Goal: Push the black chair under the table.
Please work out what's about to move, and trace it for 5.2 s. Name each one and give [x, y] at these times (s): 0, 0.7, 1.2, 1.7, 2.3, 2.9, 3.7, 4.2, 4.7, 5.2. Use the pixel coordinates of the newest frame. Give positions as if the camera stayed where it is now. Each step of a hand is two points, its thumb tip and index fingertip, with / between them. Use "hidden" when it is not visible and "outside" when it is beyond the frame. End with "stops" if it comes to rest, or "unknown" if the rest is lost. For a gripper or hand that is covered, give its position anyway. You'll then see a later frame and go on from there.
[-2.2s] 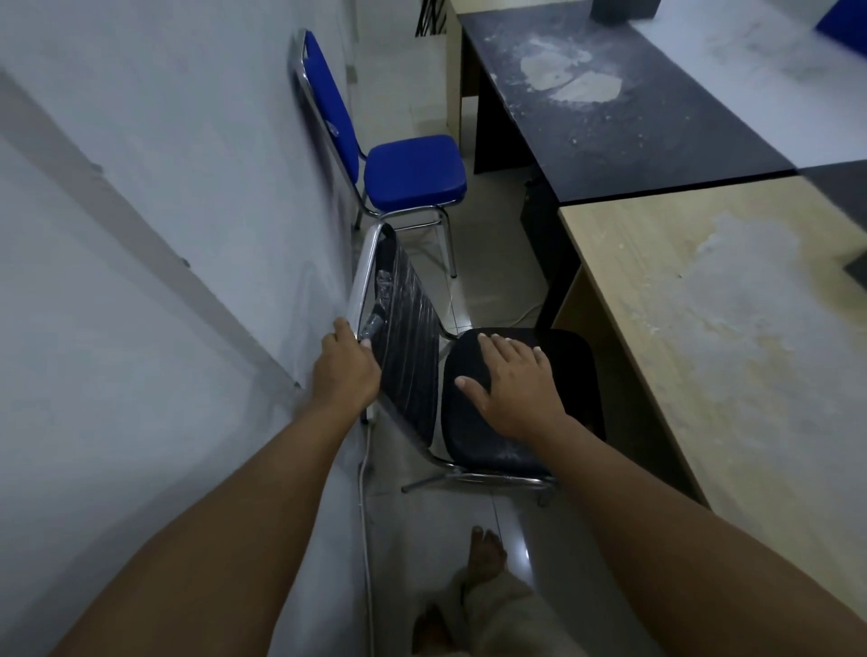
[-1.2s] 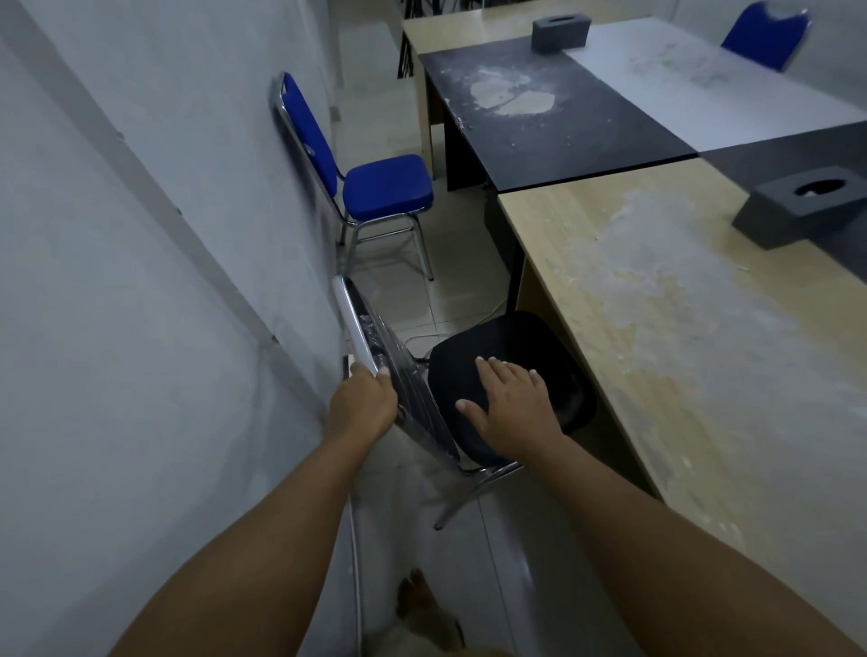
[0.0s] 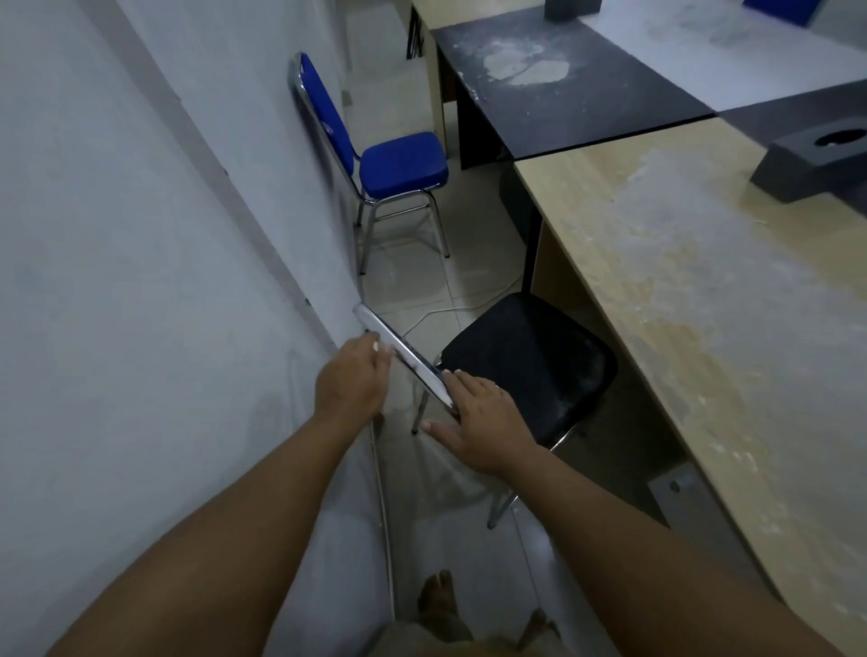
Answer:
black padded chair with chrome frame: [488, 373] [506, 365] [538, 374] [563, 374] [570, 349] [579, 335] [562, 280] [566, 258] stops
left hand: [385, 342]/[380, 344] [432, 348]/[421, 347] [492, 375]/[477, 376] [524, 371]/[512, 369] [539, 343]/[530, 342] [544, 310]/[530, 311] [556, 259]/[552, 260] [570, 239]/[568, 241] [570, 238]/[572, 236] [575, 239]/[578, 236]
right hand: [424, 418]/[445, 368] [478, 406]/[460, 362] [544, 432]/[526, 395] [570, 439]/[556, 394] [546, 380]/[569, 392] [549, 351]/[577, 367] [547, 282]/[578, 320] [577, 260]/[611, 286] [579, 263]/[620, 274] [581, 266]/[613, 278]

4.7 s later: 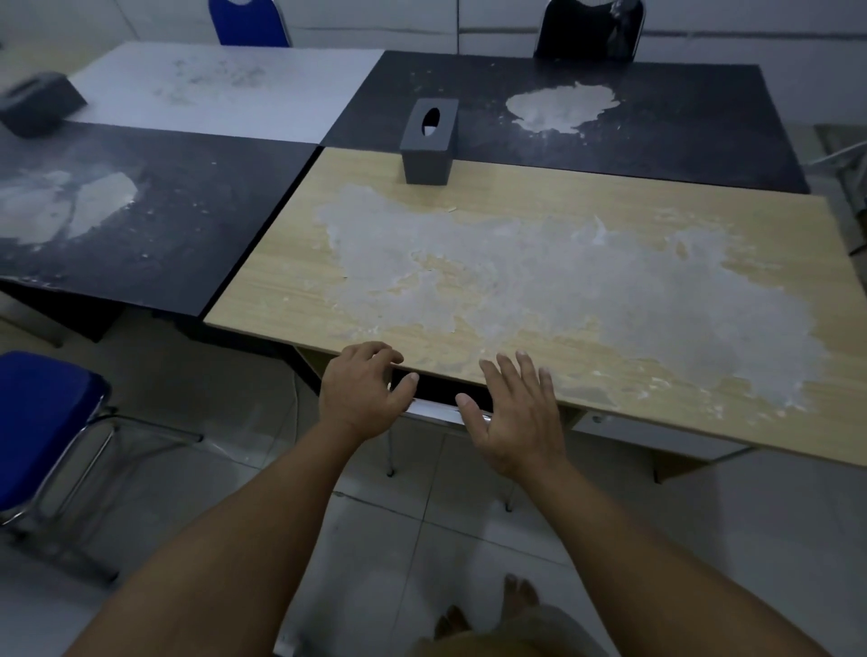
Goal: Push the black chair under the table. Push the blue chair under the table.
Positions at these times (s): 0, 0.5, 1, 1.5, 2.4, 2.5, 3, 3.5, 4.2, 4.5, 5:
blue padded chair with chrome frame: [30, 427] [30, 427] [30, 427] [30, 427] [30, 427] [30, 427] [30, 427] [30, 427] [30, 427] outside outside
left hand: [409, 373]/[394, 362] [416, 370]/[399, 356] [398, 368]/[371, 355] [254, 402]/[224, 398] outside outside outside outside outside outside outside
right hand: [463, 396]/[484, 360] [470, 399]/[482, 368] [463, 399]/[467, 373] [325, 402]/[334, 365] [21, 450]/[8, 409] outside outside outside outside outside outside

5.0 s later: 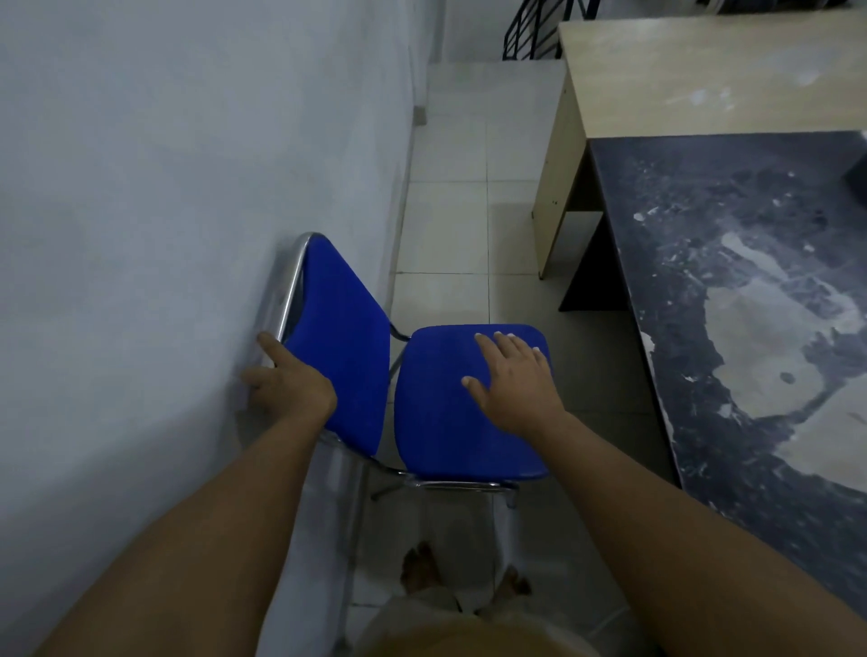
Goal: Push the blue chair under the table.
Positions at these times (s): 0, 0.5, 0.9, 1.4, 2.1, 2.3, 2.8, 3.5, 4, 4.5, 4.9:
blue padded chair with chrome frame: [417, 396] [430, 397] [433, 410] [456, 400] [479, 393] [494, 386] [529, 380] [525, 380] [538, 372] [556, 364] [564, 362]
left hand: [312, 378]/[258, 337] [345, 401]/[281, 358] [369, 421]/[311, 388] [344, 323]/[320, 288] [359, 330]/[334, 277] [391, 336]/[353, 287] [456, 347]/[406, 310] [457, 350]/[390, 312] [488, 328]/[447, 286] [517, 306]/[481, 263] [527, 281]/[490, 237]
right hand: [466, 373]/[482, 328] [472, 379]/[486, 333] [438, 413]/[448, 365] [318, 430]/[361, 379] [366, 440]/[378, 377] [412, 444]/[419, 381] [509, 457]/[504, 394] [503, 447]/[510, 399] [518, 422]/[531, 384] [552, 397]/[556, 357] [526, 335]/[555, 335]

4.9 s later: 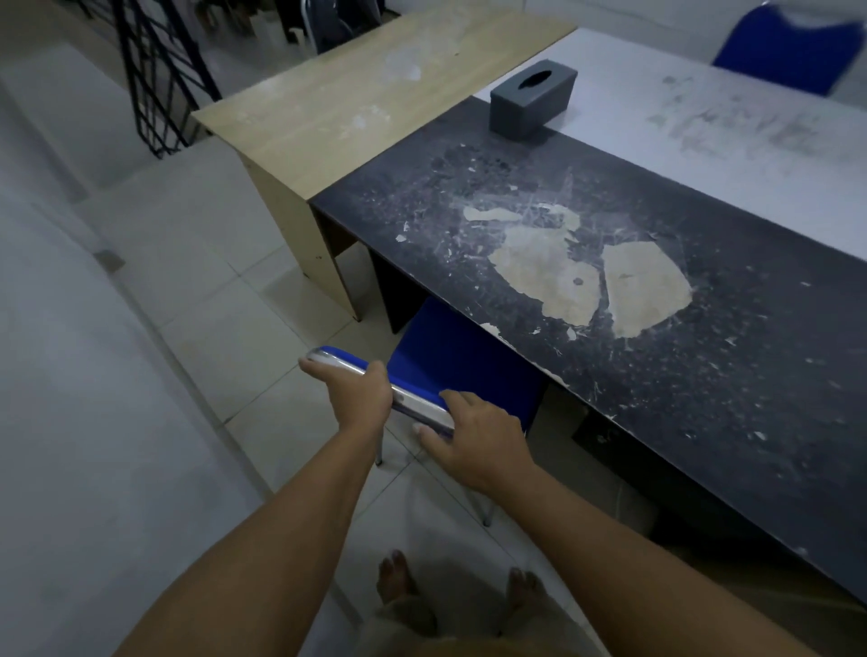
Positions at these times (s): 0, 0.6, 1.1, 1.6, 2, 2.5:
blue padded chair with chrome frame: [440, 379] [422, 351] [419, 322] [422, 318] [419, 312] [411, 297]
left hand: [376, 370]/[308, 358] [348, 297]/[322, 282] [384, 270]/[370, 255] [383, 269]/[377, 258] [387, 270]/[380, 258] [393, 251]/[393, 244]
right hand: [421, 423]/[439, 397] [406, 372]/[436, 370] [423, 334]/[459, 340] [425, 327]/[458, 328] [429, 319]/[466, 313] [435, 292]/[478, 297]

